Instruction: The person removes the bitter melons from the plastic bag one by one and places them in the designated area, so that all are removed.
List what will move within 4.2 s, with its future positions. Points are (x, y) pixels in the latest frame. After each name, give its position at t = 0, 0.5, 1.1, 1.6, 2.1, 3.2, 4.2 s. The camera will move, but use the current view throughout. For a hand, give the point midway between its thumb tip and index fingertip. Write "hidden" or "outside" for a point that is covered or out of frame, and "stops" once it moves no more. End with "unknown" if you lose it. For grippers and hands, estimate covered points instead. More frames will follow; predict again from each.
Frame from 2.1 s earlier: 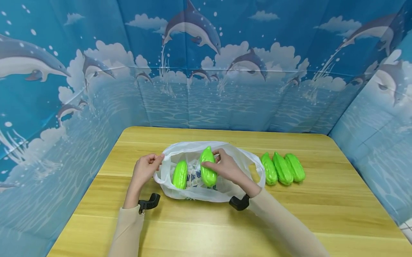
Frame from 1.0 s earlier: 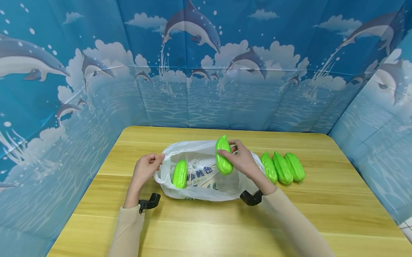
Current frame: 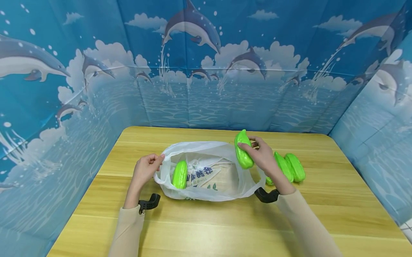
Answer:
green bitter melon: (243, 149) (256, 148) (271, 147) (284, 148) (293, 150) (306, 158) (309, 161)
right hand: (250, 140) (263, 139) (279, 138) (293, 140) (302, 142) (317, 153) (320, 157)

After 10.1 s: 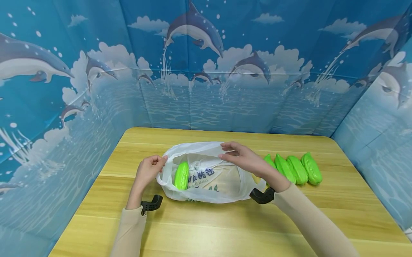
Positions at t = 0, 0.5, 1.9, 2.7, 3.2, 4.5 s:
right hand: (227, 150) (213, 157) (193, 165) (189, 172) (189, 171) (191, 169)

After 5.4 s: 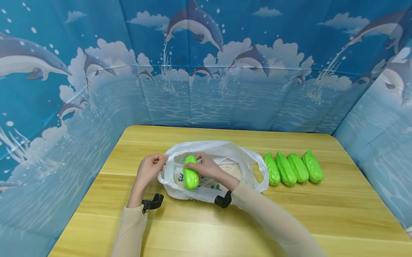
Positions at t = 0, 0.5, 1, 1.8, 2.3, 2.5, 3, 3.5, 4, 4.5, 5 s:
green bitter melon: (191, 173) (196, 172) (203, 167) (216, 160) (225, 156) (229, 155) (236, 153) (245, 150) (257, 149) (268, 148) (280, 146)
right hand: (196, 163) (201, 162) (208, 157) (220, 148) (228, 144) (232, 143) (240, 141) (249, 138) (262, 137) (274, 137) (287, 135)

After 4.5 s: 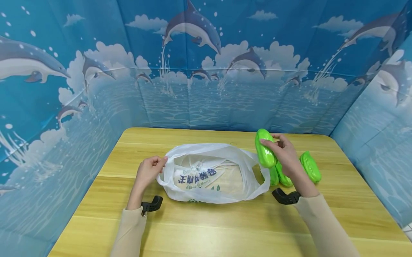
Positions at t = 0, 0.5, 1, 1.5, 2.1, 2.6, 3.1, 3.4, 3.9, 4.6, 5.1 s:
green bitter melon: (265, 148) (278, 147) (289, 146) (297, 147) (309, 148) (316, 151) (321, 153) (321, 156) (322, 159) (323, 163) (324, 166)
right hand: (271, 137) (284, 136) (296, 137) (304, 140) (318, 141) (323, 142) (330, 147) (329, 149) (331, 153) (334, 157) (335, 160)

